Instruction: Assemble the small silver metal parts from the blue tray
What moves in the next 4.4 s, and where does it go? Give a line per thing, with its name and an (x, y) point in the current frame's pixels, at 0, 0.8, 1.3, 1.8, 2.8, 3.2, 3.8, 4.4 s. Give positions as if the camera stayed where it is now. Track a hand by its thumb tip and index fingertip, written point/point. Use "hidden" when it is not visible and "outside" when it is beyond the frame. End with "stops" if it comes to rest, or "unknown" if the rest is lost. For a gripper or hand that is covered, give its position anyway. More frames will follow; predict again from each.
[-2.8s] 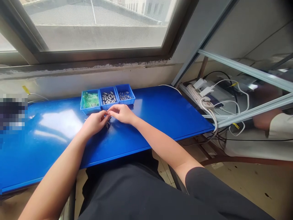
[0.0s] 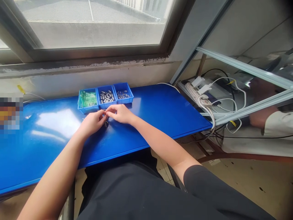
left hand: (108, 117)/(107, 119) (107, 117)/(106, 119) (107, 117)/(106, 119) (107, 115)/(106, 117) (106, 114)/(106, 113) (107, 114)/(107, 112) (106, 112)/(107, 115) (107, 114)/(108, 116)
right hand: (108, 114)/(106, 115) (108, 114)/(105, 115) (108, 114)/(105, 115) (108, 112)/(106, 113) (106, 112)/(108, 112) (106, 111)/(109, 112) (115, 101)/(116, 101) (110, 120)/(107, 117)

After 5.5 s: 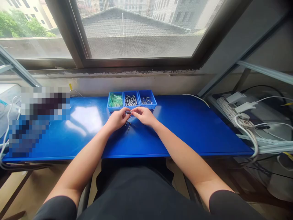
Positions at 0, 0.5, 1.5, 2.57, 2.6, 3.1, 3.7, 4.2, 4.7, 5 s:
small silver metal sleeve: (130, 112) (130, 113) (130, 112) (130, 112) (130, 112) (131, 111) (130, 111) (131, 112) (131, 112) (138, 107)
right hand: (131, 113)/(130, 114) (130, 113)/(130, 112) (130, 112)/(130, 113) (131, 111)/(130, 112) (131, 111)/(131, 112) (131, 111)/(130, 112) (131, 112)/(130, 113) (130, 113)/(128, 109) (131, 112)/(131, 111) (138, 104)/(139, 106)

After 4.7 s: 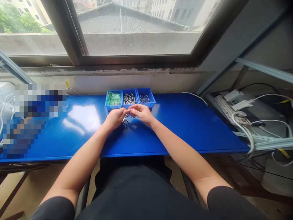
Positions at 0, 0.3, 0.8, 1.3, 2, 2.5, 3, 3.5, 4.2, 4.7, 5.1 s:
small silver metal sleeve: (130, 110) (136, 105) hidden hidden hidden hidden hidden hidden hidden hidden hidden
small silver metal pin: hidden hidden hidden (129, 117) (131, 114) (131, 109) (129, 111) stops
left hand: (128, 111)/(127, 116) (128, 112)/(128, 115) (128, 112)/(128, 116) (128, 113)/(128, 116) (128, 113)/(128, 116) (128, 114)/(128, 116) (129, 115)/(128, 115) (126, 112)/(127, 110) stops
right hand: (129, 111)/(129, 110) (136, 102)/(137, 104) (134, 107)/(133, 106) (131, 118)/(128, 117) (133, 116)/(133, 115) (133, 111)/(131, 110) (130, 109)/(132, 108) stops

